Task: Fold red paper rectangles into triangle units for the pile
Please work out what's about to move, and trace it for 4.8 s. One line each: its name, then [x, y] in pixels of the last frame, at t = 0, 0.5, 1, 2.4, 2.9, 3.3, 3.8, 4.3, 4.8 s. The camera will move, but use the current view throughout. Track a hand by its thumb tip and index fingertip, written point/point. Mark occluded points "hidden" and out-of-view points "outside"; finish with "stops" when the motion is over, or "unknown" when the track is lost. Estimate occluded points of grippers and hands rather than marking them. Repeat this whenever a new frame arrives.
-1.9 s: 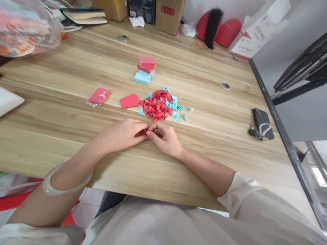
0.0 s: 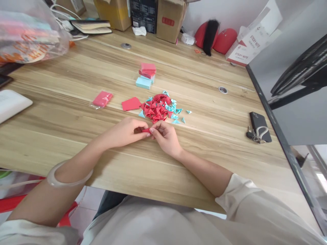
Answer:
left hand: [151, 133]/[143, 138] [152, 130]/[149, 131] [153, 130]/[152, 126] [151, 128]/[148, 133] [149, 130]/[146, 136] [148, 130]/[145, 138] [148, 126]/[150, 130] [154, 128]/[151, 132] [151, 127]/[151, 129]
right hand: [149, 129]/[152, 131] [150, 129]/[154, 128] [149, 131]/[153, 128] [148, 131]/[150, 131] [147, 133]/[149, 134] [147, 133]/[148, 134] [145, 135]/[148, 133] [149, 131]/[149, 131] [151, 129]/[151, 130]

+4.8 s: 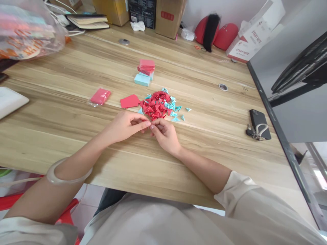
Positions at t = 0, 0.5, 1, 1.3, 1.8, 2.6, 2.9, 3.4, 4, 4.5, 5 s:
right hand: [150, 126]/[150, 128] [149, 125]/[150, 127] [146, 130]/[149, 128] [148, 132]/[148, 125] [146, 133]/[146, 131] [147, 128]/[149, 130] [147, 127]/[149, 129] [147, 128]/[150, 129] [147, 129]/[150, 131] stops

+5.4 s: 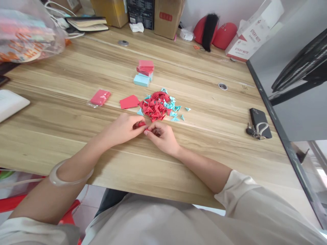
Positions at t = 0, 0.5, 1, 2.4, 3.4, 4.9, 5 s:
small folded red paper: [143, 125] [143, 127] [143, 133] [143, 132] [142, 135] stops
right hand: [144, 133]/[148, 135] [144, 133]/[150, 136] [145, 131]/[158, 138] [143, 136]/[149, 136] stops

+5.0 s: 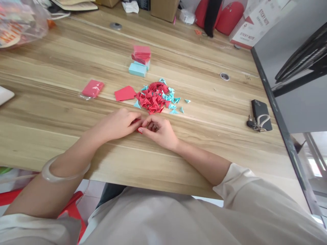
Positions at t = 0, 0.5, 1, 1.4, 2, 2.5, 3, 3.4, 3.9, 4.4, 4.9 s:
left hand: [140, 122]/[138, 126] [139, 113]/[133, 122] [141, 114]/[133, 122] [141, 116]/[132, 123] [142, 119]/[135, 125] [142, 120]/[134, 126] [140, 123]/[134, 129] [139, 122]/[133, 128] [140, 119]/[136, 125] [141, 120]/[134, 126] [140, 121]/[132, 127]

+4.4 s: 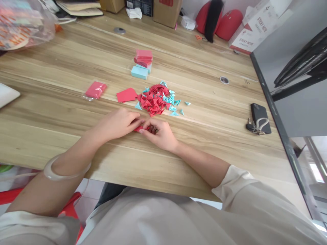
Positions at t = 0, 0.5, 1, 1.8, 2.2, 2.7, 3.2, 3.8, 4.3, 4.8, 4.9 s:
small folded red paper: [138, 129] [138, 129] [138, 129] [138, 131] [137, 132] [137, 132] [137, 135] [138, 131] [143, 123] stops
left hand: [142, 121]/[135, 127] [141, 122]/[133, 128] [141, 123]/[134, 129] [141, 125]/[134, 130] [140, 125]/[134, 131] [138, 127]/[133, 132] [137, 130]/[132, 135] [135, 127]/[132, 135] [140, 120]/[135, 126] [140, 120]/[137, 123] [140, 121]/[138, 124]
right hand: [139, 131]/[144, 133] [139, 132]/[144, 133] [139, 132]/[144, 133] [139, 133]/[143, 134] [139, 133]/[143, 134] [140, 133]/[142, 135] [140, 134]/[143, 135] [141, 130]/[144, 132] [142, 127]/[145, 127] [146, 130]/[143, 123] [146, 130]/[143, 125]

